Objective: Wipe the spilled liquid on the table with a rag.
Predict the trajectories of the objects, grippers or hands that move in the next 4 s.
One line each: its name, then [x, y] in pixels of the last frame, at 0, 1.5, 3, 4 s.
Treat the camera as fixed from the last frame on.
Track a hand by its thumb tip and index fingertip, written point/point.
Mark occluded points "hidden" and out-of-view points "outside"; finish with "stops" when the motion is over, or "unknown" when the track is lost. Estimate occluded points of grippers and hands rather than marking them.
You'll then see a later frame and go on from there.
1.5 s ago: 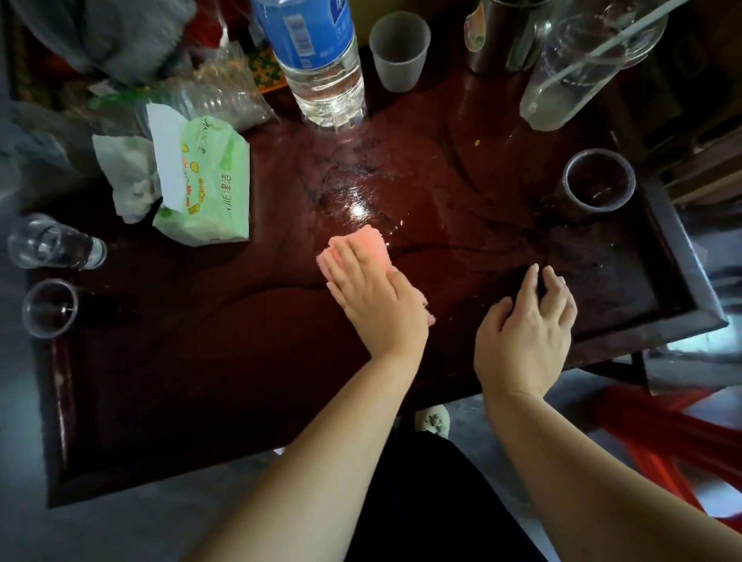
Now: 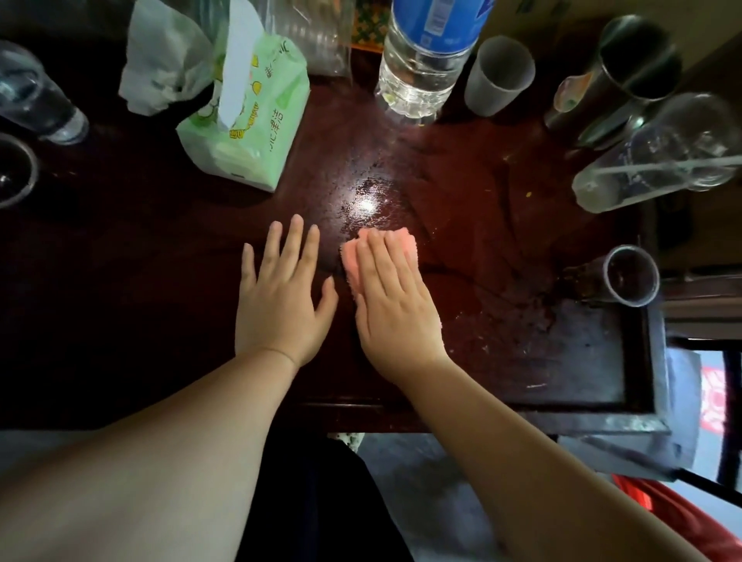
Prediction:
pink rag: [383, 264] [461, 297] [407, 240] [448, 184]
right hand: [365, 290]/[364, 240] [443, 272]/[506, 272] [395, 272]/[401, 227] [441, 193]/[450, 150]

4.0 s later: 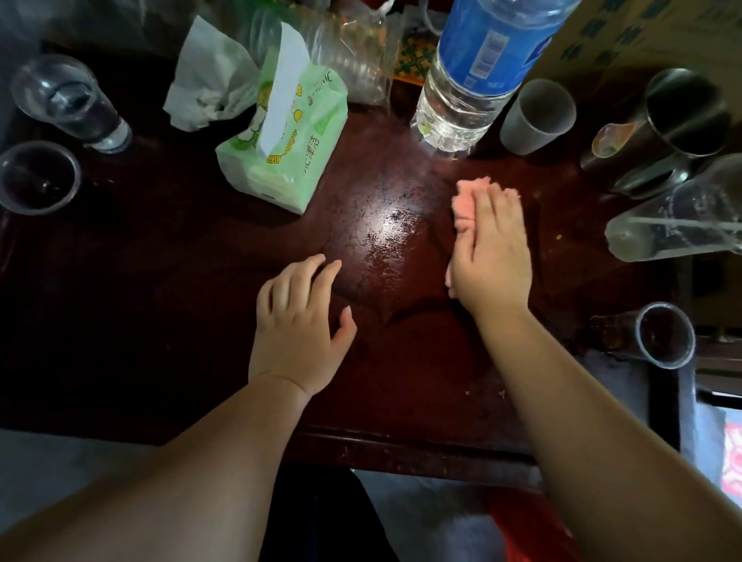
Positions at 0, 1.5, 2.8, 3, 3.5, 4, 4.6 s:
pink rag: [478, 220] [442, 308] [435, 341] [440, 339] [423, 334] [268, 334] [90, 323]
left hand: [343, 307]/[329, 264] [341, 305]/[329, 263] [358, 323]/[352, 279] [464, 359]/[445, 301] [454, 372]/[436, 317] [289, 372]/[276, 304] [83, 354]/[84, 278]
right hand: [470, 229]/[483, 186] [456, 358]/[436, 299] [484, 395]/[520, 369] [485, 400]/[514, 371] [477, 417]/[493, 372] [307, 404]/[323, 369] [127, 377]/[144, 336]

